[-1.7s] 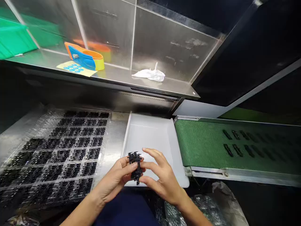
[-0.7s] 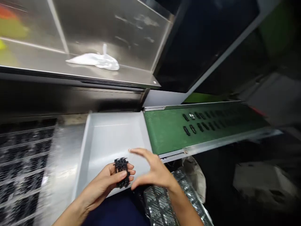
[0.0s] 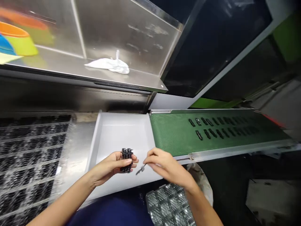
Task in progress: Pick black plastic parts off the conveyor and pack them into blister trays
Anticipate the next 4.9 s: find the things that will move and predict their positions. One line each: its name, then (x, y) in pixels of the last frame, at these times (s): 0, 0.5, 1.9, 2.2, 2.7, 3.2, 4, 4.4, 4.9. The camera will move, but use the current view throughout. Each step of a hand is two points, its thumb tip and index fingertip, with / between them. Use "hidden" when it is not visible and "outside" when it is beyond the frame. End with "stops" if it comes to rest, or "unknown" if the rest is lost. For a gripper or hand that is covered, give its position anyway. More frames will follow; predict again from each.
stack of black plastic parts: (127, 160) (76, 191) (138, 157) (121, 170) (70, 190) (77, 188) (126, 160) (119, 161) (75, 194)
black plastic part: (141, 169) (82, 191) hidden hidden hidden hidden hidden hidden hidden
black plastic part: (199, 135) (199, 135) (185, 130) (133, 168) (83, 187) hidden hidden hidden hidden
black plastic part: (191, 122) (191, 122) (191, 122) (191, 122) (191, 122) (191, 122) (187, 123) (139, 150) (104, 185)
left hand: (133, 161)/(136, 159) (81, 188)/(90, 182) (145, 157)/(147, 154) (129, 171)/(132, 166) (78, 185)/(89, 176) (84, 188)/(96, 173) (133, 156)/(132, 150) (127, 158)/(128, 152) (80, 189)/(93, 179)
right hand: (150, 162)/(143, 164) (91, 177)/(91, 174) (188, 133)/(184, 134) (133, 171)/(131, 168) (81, 210)/(84, 161) (87, 208)/(88, 160) (188, 117)/(187, 115) (143, 150)/(139, 144) (85, 218)/(88, 189)

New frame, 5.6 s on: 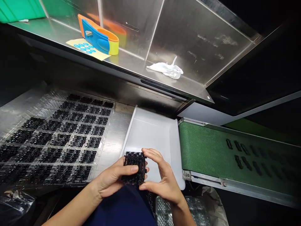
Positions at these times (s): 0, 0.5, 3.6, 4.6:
stack of black plastic parts: (134, 168) (115, 159) hidden hidden
left hand: (139, 168)/(143, 160) (127, 163)/(128, 155) (215, 147)/(207, 144) (158, 154)/(164, 157)
right hand: (139, 189)/(144, 153) (126, 161)/(128, 149) (227, 138)/(226, 138) (169, 164)/(160, 162)

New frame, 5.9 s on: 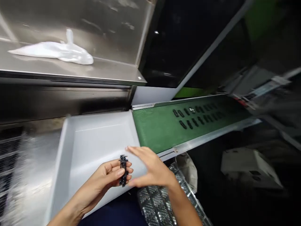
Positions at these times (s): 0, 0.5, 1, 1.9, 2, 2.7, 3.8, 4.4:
stack of black plastic parts: (123, 170) (130, 159) (65, 210) (110, 183) (122, 170) (69, 188) (55, 222) (128, 169)
black plastic part: (183, 124) (172, 124) (66, 211) hidden hidden hidden hidden hidden
black plastic part: (176, 113) (176, 113) (176, 113) (176, 113) (176, 113) (94, 178) hidden hidden
left hand: (127, 169)/(132, 167) (132, 155)/(137, 154) (68, 210)/(83, 196) (117, 178)/(121, 175) (127, 169)/(131, 166) (75, 183)/(84, 169) (59, 215)/(76, 197) (132, 164)/(136, 162)
right hand: (135, 163)/(134, 140) (173, 126)/(170, 128) (72, 224)/(75, 175) (129, 154)/(127, 135) (153, 121)/(153, 117) (96, 179)/(85, 177) outside/(58, 184) (174, 114)/(176, 113)

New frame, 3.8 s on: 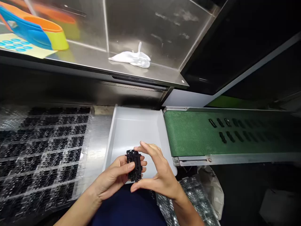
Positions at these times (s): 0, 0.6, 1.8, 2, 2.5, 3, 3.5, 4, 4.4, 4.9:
stack of black plastic parts: (134, 166) (171, 154) (110, 178) (119, 176) (155, 161) (168, 157) (137, 169) (113, 178) (137, 165) (163, 150)
black plastic part: (213, 123) (212, 121) (126, 174) (131, 171) hidden hidden hidden hidden hidden hidden
black plastic part: (222, 137) (222, 137) (222, 137) (222, 137) (222, 137) (221, 135) (147, 165) (127, 173) hidden hidden
left hand: (137, 163)/(140, 158) (176, 151)/(176, 151) (116, 176)/(120, 171) (122, 174)/(128, 167) (160, 161)/(160, 156) (175, 155)/(173, 154) (146, 168)/(147, 163) (119, 173)/(126, 166) (146, 165)/(147, 158) (172, 148)/(167, 145)
right hand: (130, 193)/(142, 142) (213, 120)/(214, 119) (113, 210)/(120, 174) (119, 204)/(130, 156) (151, 185)/(162, 146) (221, 131)/(222, 130) (150, 164)/(143, 158) (120, 202)/(118, 155) (145, 183)/(143, 143) (216, 114)/(214, 113)

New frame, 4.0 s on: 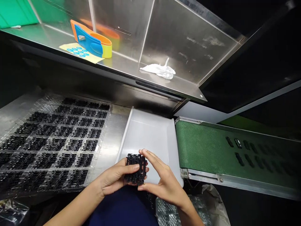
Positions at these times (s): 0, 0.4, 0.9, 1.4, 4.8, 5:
stack of black plastic parts: (135, 169) (154, 164) (177, 156) (155, 155) hidden hidden
black plastic part: (230, 142) (230, 142) (230, 138) (158, 155) hidden hidden
left hand: (141, 166)/(144, 162) (164, 164)/(162, 160) (187, 155)/(181, 152) (164, 153)/(163, 150) unknown
right hand: (138, 192)/(142, 150) (159, 182)/(161, 145) (231, 131)/(229, 131) (165, 167)/(161, 152) (226, 145)/(231, 145) (228, 151)/(229, 151)

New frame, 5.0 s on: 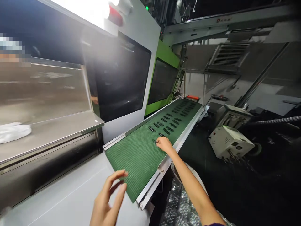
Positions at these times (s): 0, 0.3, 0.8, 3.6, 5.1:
stack of black plastic parts: (155, 142) (141, 170) (94, 223) hidden outside
black plastic part: hidden (164, 134) (135, 175) hidden hidden
black plastic part: (152, 129) (152, 129) (152, 129) (140, 135) hidden
left hand: (133, 181)/(129, 166) (146, 169)/(146, 165) (92, 217)/(104, 207) unknown
right hand: (153, 147)/(154, 146) (150, 153)/(149, 150) (139, 167)/(135, 172) (138, 138)/(139, 136) outside/(101, 206)

